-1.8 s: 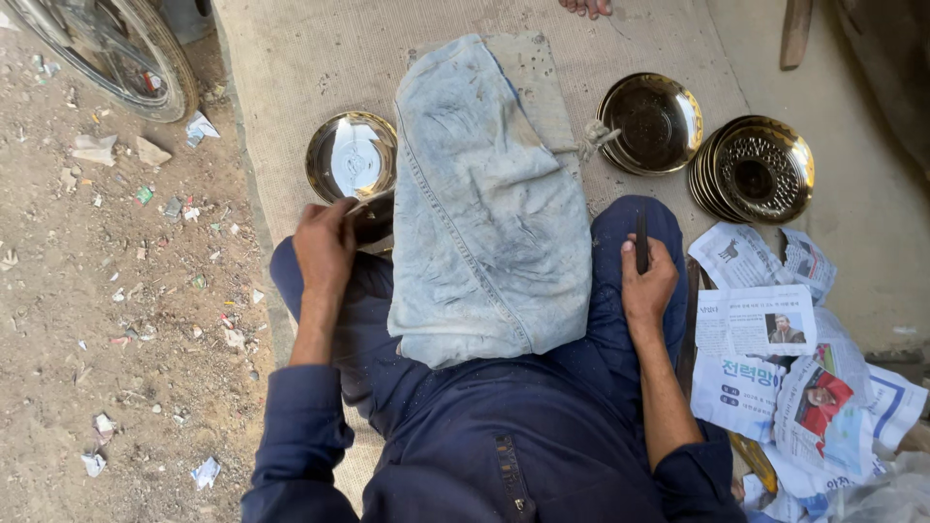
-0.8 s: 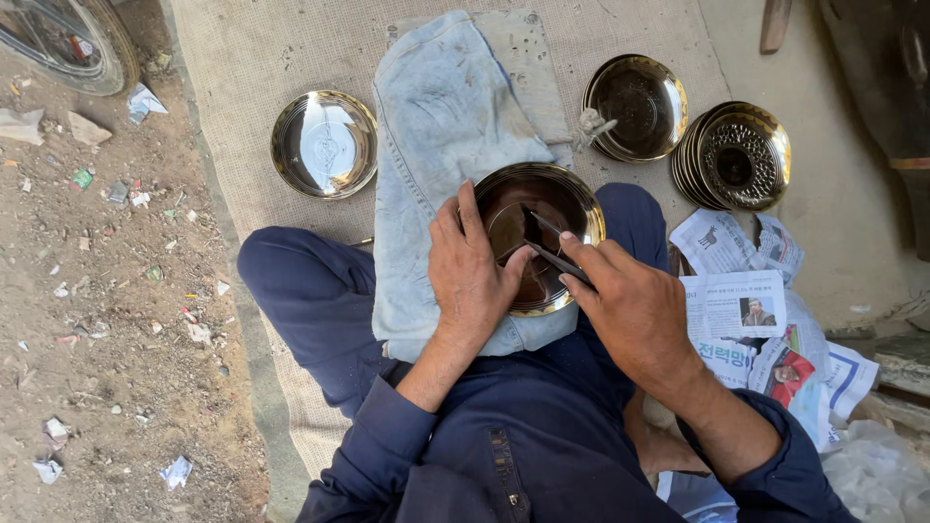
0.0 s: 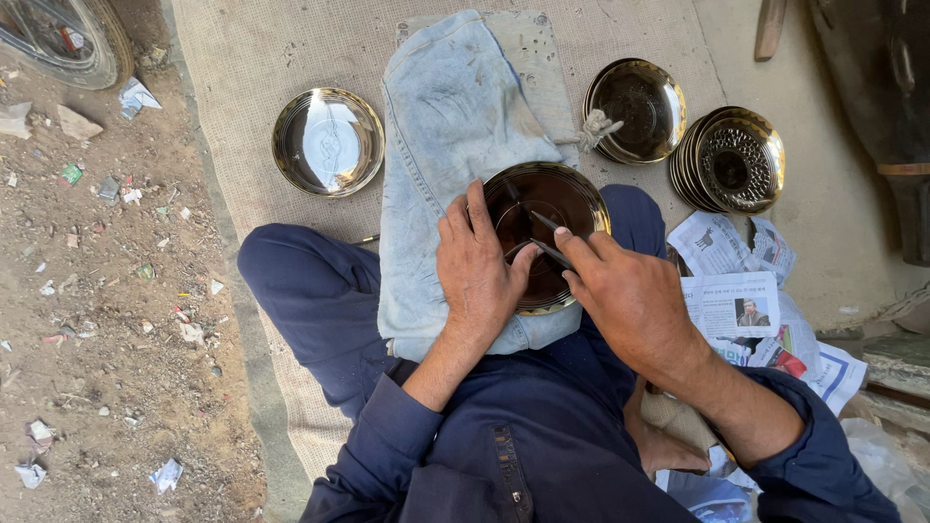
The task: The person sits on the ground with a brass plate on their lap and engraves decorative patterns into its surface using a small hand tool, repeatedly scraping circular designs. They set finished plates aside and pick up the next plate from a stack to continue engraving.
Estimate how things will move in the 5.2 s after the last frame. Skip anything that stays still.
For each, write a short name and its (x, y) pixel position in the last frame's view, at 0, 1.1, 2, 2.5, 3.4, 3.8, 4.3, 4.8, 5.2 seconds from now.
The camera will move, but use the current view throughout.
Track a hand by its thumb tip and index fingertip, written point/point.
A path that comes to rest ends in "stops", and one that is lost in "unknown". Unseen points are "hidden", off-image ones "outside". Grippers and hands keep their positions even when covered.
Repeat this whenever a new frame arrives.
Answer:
metal divider compass: (557, 247) (557, 235) (552, 238) (549, 252) (543, 292) (593, 244) (702, 182) (643, 243) (609, 232)
dark brass plate: (539, 237) (529, 241) (526, 241) (521, 260) (521, 265) (519, 263) (647, 136) (639, 106) (639, 106)
left hand: (534, 251)/(475, 180) (474, 259)/(456, 281) (519, 177)/(492, 177) (460, 261)/(444, 284) (455, 275)/(444, 304) (464, 282)/(442, 302) (457, 282)/(441, 298) (310, 166)/(297, 182) (277, 159)/(272, 168)
right hand: (565, 279)/(561, 228) (560, 259)/(562, 216) (552, 263)/(567, 232) (548, 275)/(549, 232) (537, 303)/(563, 265) (571, 251)/(567, 252) (667, 175)/(671, 179) (626, 237)/(620, 237) (599, 229)/(608, 223)

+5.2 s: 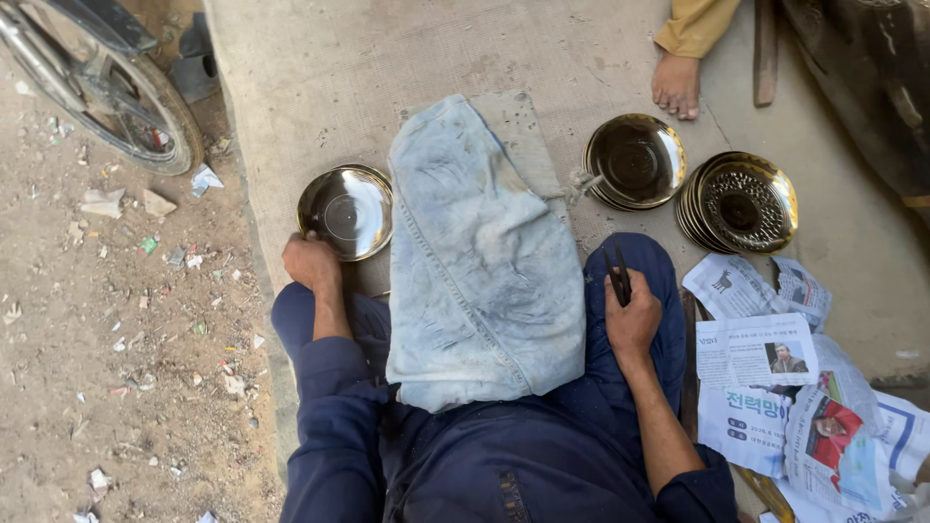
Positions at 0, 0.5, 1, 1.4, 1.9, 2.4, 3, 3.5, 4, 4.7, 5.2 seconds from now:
metal divider compass: (619, 279) (637, 274) (572, 302) (551, 298) (550, 299) (547, 294) (548, 286) (543, 293) (543, 304) (543, 307) (549, 313)
dark brass plate: (346, 212) (343, 238) (527, 292) (532, 292) (534, 291) (531, 292) (527, 295) (526, 299) (526, 308) stops
left hand: (310, 227)/(306, 235) (264, 264)/(290, 282) (529, 305)/(461, 239) (530, 306)/(468, 236) (532, 306)/(471, 236) (514, 288)/(478, 235) (470, 283)/(459, 305) (500, 236)/(480, 242) (493, 268)/(469, 264) (491, 269)/(466, 263) (473, 345)/(463, 373)
right hand: (608, 276)/(618, 270) (612, 285)/(626, 273) (581, 329)/(588, 283) (560, 329)/(556, 283) (559, 333)/(556, 289) (563, 321)/(550, 273) (558, 309)/(548, 265) (551, 314)/(547, 275) (551, 325)/(549, 288) (549, 326)/(546, 283) (550, 333)/(558, 292)

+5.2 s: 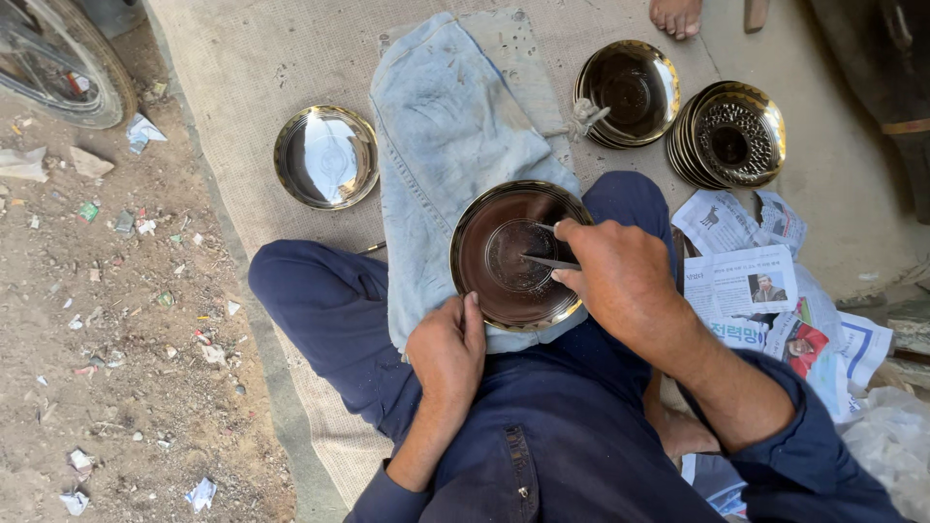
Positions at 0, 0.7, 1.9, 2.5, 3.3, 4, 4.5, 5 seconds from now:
metal divider compass: (552, 256) (599, 240) (607, 218) (623, 218) (558, 250) (546, 247) stops
dark brass plate: (522, 254) (519, 250) (630, 86) stops
dark brass plate: (327, 157) (327, 157) (321, 156) (288, 196) (523, 239) stops
left hand: (473, 293)/(463, 322) (477, 291)/(455, 306) (322, 175)/(273, 189) (221, 224)/(222, 231) (519, 258)/(471, 187) stops
right hand: (554, 276)/(561, 233) (570, 242)/(576, 238) (597, 219)/(610, 209) (605, 212)/(615, 207) (564, 280)/(562, 232) (555, 280)/(557, 233) stops

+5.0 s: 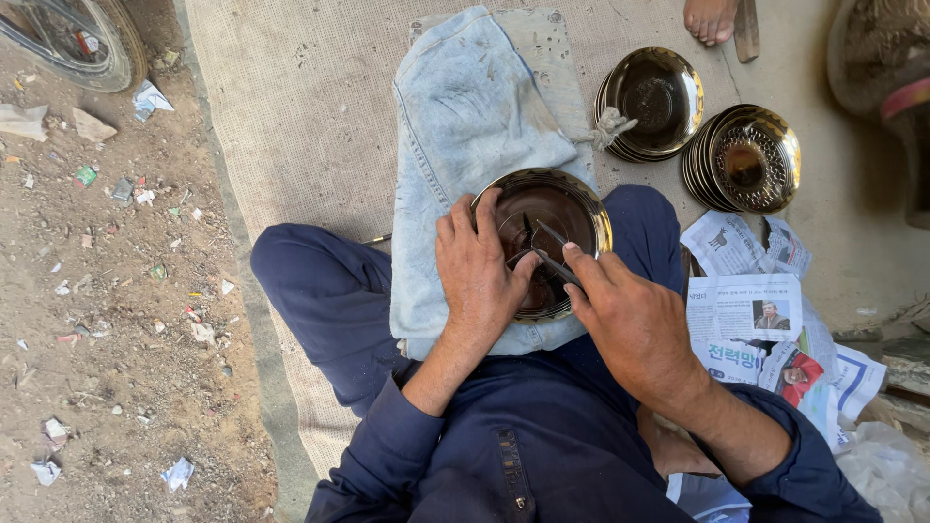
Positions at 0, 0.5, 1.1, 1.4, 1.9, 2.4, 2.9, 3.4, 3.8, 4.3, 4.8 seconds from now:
metal divider compass: (559, 256) (559, 235) (563, 254) (556, 253) (560, 257) (561, 259) (558, 261) (548, 282) (628, 280) (638, 249) (635, 260)
dark brass plate: (539, 243) (534, 245) (537, 259) (532, 260) (536, 259) (539, 260) (535, 257) (533, 261) (533, 263) (536, 255) (536, 255)
left hand: (534, 263)/(492, 190) (510, 202)/(507, 169) (472, 269)/(462, 296) (515, 214)/(486, 208) (474, 282)/(461, 304) (490, 211)/(467, 232) (515, 186)/(490, 189) (468, 286)/(456, 317) (478, 293)/(455, 306) (335, 302)/(276, 283) (544, 239)/(557, 198)
right hand: (567, 293)/(571, 247) (571, 257)/(553, 209) (571, 273)/(572, 236) (567, 273)/(570, 240) (566, 282)/(571, 234) (563, 282)/(572, 234) (553, 282)/(575, 245) (542, 296)/(574, 264) (589, 290)/(617, 263) (618, 249)/(638, 253) (600, 270)/(612, 246)

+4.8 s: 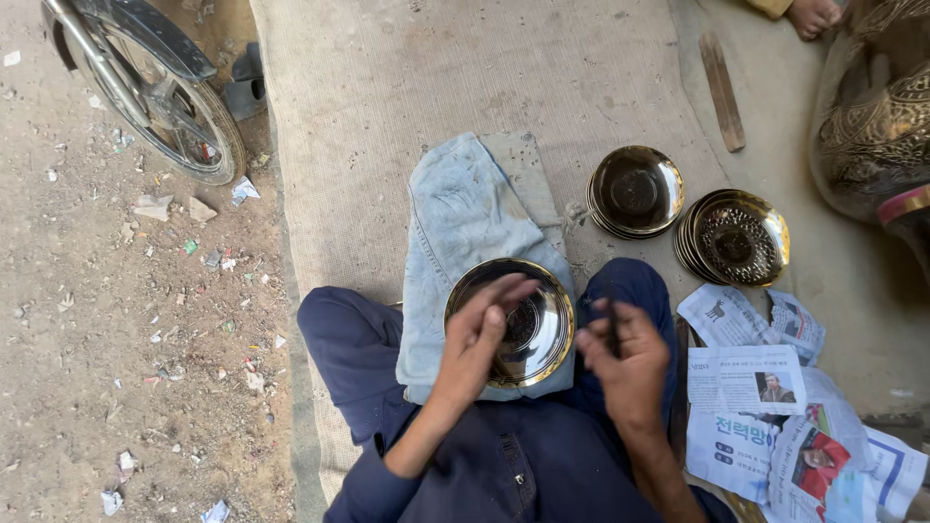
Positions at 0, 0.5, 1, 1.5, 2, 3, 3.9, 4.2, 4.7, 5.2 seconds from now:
metal divider compass: (612, 328) (528, 370) (522, 372) (568, 337) (539, 338) (536, 335) (537, 319) (532, 323) (534, 325) (502, 299)
left hand: (500, 307)/(522, 275) (479, 296)/(504, 335) (471, 295)/(496, 329) (510, 342)/(452, 278) (518, 335)/(460, 274) (522, 337)/(466, 276) (494, 302)/(471, 274) (498, 269)/(481, 275) (463, 324)/(450, 341) (511, 307)/(489, 261)
right hand: (581, 337)/(592, 315) (505, 370)/(510, 363) (499, 370)/(501, 366) (557, 360)/(580, 319) (540, 361)/(543, 319) (538, 361)/(544, 318) (540, 337)/(540, 300) (536, 338)/(544, 310) (534, 341)/(555, 327) (528, 315)/(527, 312)

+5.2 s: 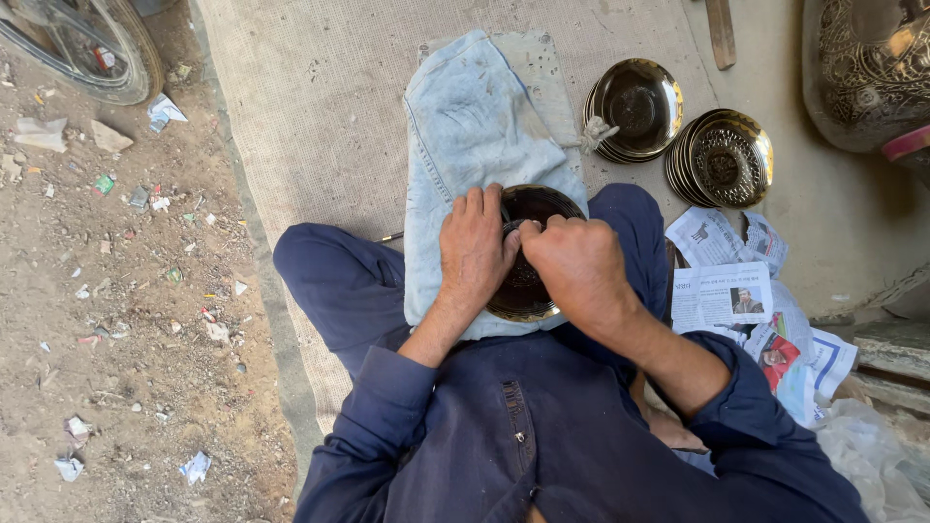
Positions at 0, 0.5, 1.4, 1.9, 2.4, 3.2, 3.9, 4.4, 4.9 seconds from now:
metal divider compass: (516, 225) (513, 227) (507, 233) (540, 246) (540, 249) (542, 251) (545, 253) (546, 256) (602, 265)
dark brass plate: (529, 253) (532, 255) (525, 254) (528, 255) (527, 255) (528, 258) (528, 257) (530, 256) (488, 258)
left hand: (519, 235)/(497, 185) (514, 232)/(497, 204) (496, 201)/(478, 212) (481, 226)/(469, 242) (512, 200)/(490, 207) (476, 244)/(465, 265) (480, 282)/(469, 307) (483, 232)/(467, 251) (424, 246)/(425, 267)
right hand: (544, 241)/(545, 239) (538, 228)/(544, 246) (541, 247)/(524, 237) (557, 264)/(538, 229) (552, 259)/(554, 241) (551, 264)/(554, 241) (552, 268)/(551, 235) (551, 267)/(567, 246) (574, 275)/(592, 251)

